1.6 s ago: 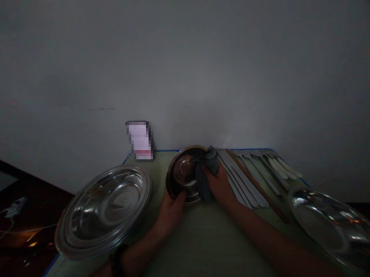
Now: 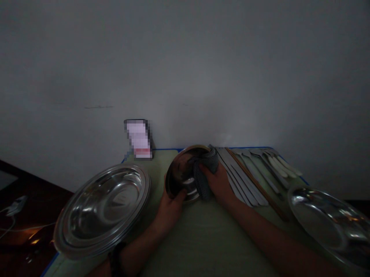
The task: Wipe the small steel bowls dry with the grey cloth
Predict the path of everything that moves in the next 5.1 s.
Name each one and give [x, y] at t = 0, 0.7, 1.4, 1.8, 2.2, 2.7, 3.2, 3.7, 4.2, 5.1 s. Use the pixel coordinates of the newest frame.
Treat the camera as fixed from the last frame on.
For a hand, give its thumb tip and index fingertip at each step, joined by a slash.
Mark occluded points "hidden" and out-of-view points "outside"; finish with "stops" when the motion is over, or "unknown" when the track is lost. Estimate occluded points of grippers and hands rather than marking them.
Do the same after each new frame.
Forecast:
left hand: [185, 186]/[183, 173] [185, 186]/[183, 175] [185, 186]/[183, 174] [185, 186]/[183, 175] [186, 186]/[184, 175] [186, 187]/[185, 179] stops

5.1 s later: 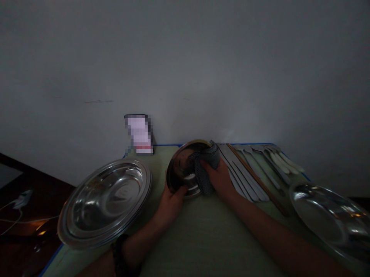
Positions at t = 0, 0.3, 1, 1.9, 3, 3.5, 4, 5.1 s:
small steel bowl: [190, 168] [190, 168] [201, 184] [205, 150] [189, 160] [195, 137] [197, 108] [220, 136]
grey cloth: [206, 162] [206, 162] [203, 160] [216, 116] [211, 123] [232, 98] [231, 108] [245, 101]
left hand: [187, 182]/[187, 175] [187, 183]/[188, 175] [191, 191]/[185, 167] [198, 152]/[192, 149] [180, 106]/[183, 90] [182, 115]/[180, 75] [176, 112]/[175, 87] [207, 114]/[209, 100]
right hand: [202, 159]/[204, 155] [203, 159]/[204, 155] [212, 162]/[202, 156] [222, 125]/[218, 123] [209, 127]/[211, 122] [225, 110]/[230, 106] [221, 112]/[222, 107] [232, 108]/[240, 108]

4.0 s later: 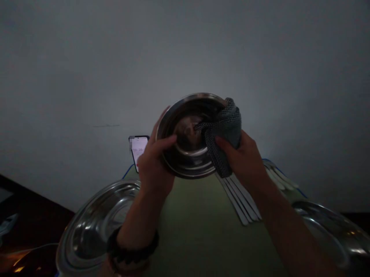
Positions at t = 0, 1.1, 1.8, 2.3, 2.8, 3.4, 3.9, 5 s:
small steel bowl: [194, 135] [215, 159] [200, 166] [197, 176] [190, 138] [193, 154] [190, 149] [194, 157]
grey cloth: [223, 135] [234, 128] [219, 137] [213, 151] [208, 151] [217, 143] [221, 143] [216, 141]
left hand: [178, 142]/[176, 120] [203, 144]/[204, 130] [189, 143]/[195, 136] [194, 151]/[203, 142] [176, 134]/[171, 116] [181, 137]/[188, 132] [174, 131]/[181, 136] [182, 137]/[190, 137]
right hand: [215, 139]/[216, 133] [224, 134]/[231, 133] [218, 136]/[216, 139] [205, 153]/[210, 148] [205, 146]/[200, 142] [217, 137]/[213, 135] [223, 134]/[218, 131] [218, 139]/[215, 141]

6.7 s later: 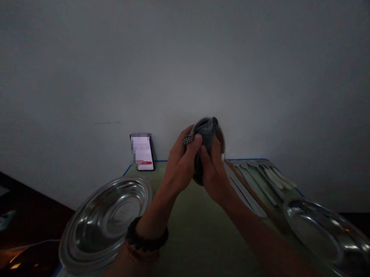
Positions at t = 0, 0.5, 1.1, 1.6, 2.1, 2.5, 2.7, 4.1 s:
small steel bowl: [208, 152] [200, 153] [205, 144] [195, 151] [182, 144] [184, 140] [181, 140] [189, 146]
grey cloth: [203, 136] [192, 162] [212, 147] [186, 169] [188, 175] [189, 169] [190, 165] [201, 155]
left hand: [199, 133]/[200, 123] [192, 131]/[198, 127] [197, 133]/[190, 118] [180, 129]/[188, 125] [168, 124]/[175, 127] [168, 124]/[175, 121] [157, 121]/[164, 121] [173, 128]/[179, 125]
right hand: [202, 145]/[203, 128] [185, 167]/[175, 141] [191, 161]/[197, 137] [182, 181]/[166, 158] [182, 218]/[177, 154] [181, 177]/[171, 157] [181, 179]/[174, 160] [192, 164]/[190, 148]

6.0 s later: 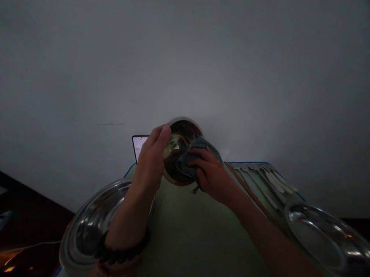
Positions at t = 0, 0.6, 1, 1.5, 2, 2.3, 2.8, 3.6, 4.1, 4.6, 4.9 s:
small steel bowl: [183, 151] [211, 150] [211, 184] [199, 148] [198, 181] [198, 179] [203, 137] [199, 162] [198, 162] [198, 179] [204, 170]
grey cloth: [195, 158] [218, 148] [216, 148] [214, 157] [206, 153] [205, 153] [218, 150] [220, 144] [217, 147] [200, 163] [214, 148]
left hand: [167, 127]/[174, 127] [210, 144]/[205, 129] [214, 154]/[219, 150] [187, 135]/[189, 125] [191, 166]/[191, 175] [191, 161]/[192, 172] [191, 141]/[191, 131] [192, 151]/[191, 162] [191, 153]/[191, 152] [186, 171]/[188, 170] [192, 163]/[196, 166]
right hand: [197, 167]/[186, 164] [207, 152]/[215, 145] [212, 156]/[214, 152] [210, 148]/[209, 147] [209, 158]/[207, 146] [205, 158]/[206, 146] [215, 145]/[221, 140] [215, 147]/[221, 145] [216, 150]/[217, 148] [208, 163]/[203, 160] [212, 151]/[219, 151]

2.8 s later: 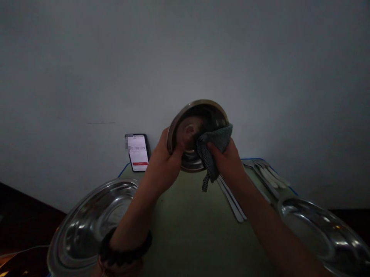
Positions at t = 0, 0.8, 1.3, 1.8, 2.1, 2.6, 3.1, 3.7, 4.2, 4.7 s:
small steel bowl: [198, 135] [194, 160] [193, 161] [194, 178] [200, 168] [196, 171] [194, 180] [197, 141] [194, 171] [197, 163]
grey cloth: [213, 148] [215, 142] [213, 144] [195, 161] [210, 146] [207, 153] [197, 159] [216, 145] [208, 147] [216, 140]
left hand: [185, 139]/[186, 129] [186, 150]/[186, 160] [186, 151]/[186, 150] [182, 170]/[184, 169] [187, 162]/[191, 164] [184, 167]/[186, 163] [187, 167]/[187, 169] [183, 142]/[184, 138] [189, 166]/[188, 163] [188, 160]/[189, 157]
right hand: [211, 142]/[217, 138] [210, 144]/[216, 143] [212, 148]/[213, 146] [203, 161]/[198, 159] [207, 149]/[214, 149] [208, 157]/[208, 157] [205, 161]/[202, 160] [214, 141]/[215, 140] [207, 154]/[209, 149] [208, 145]/[218, 144]

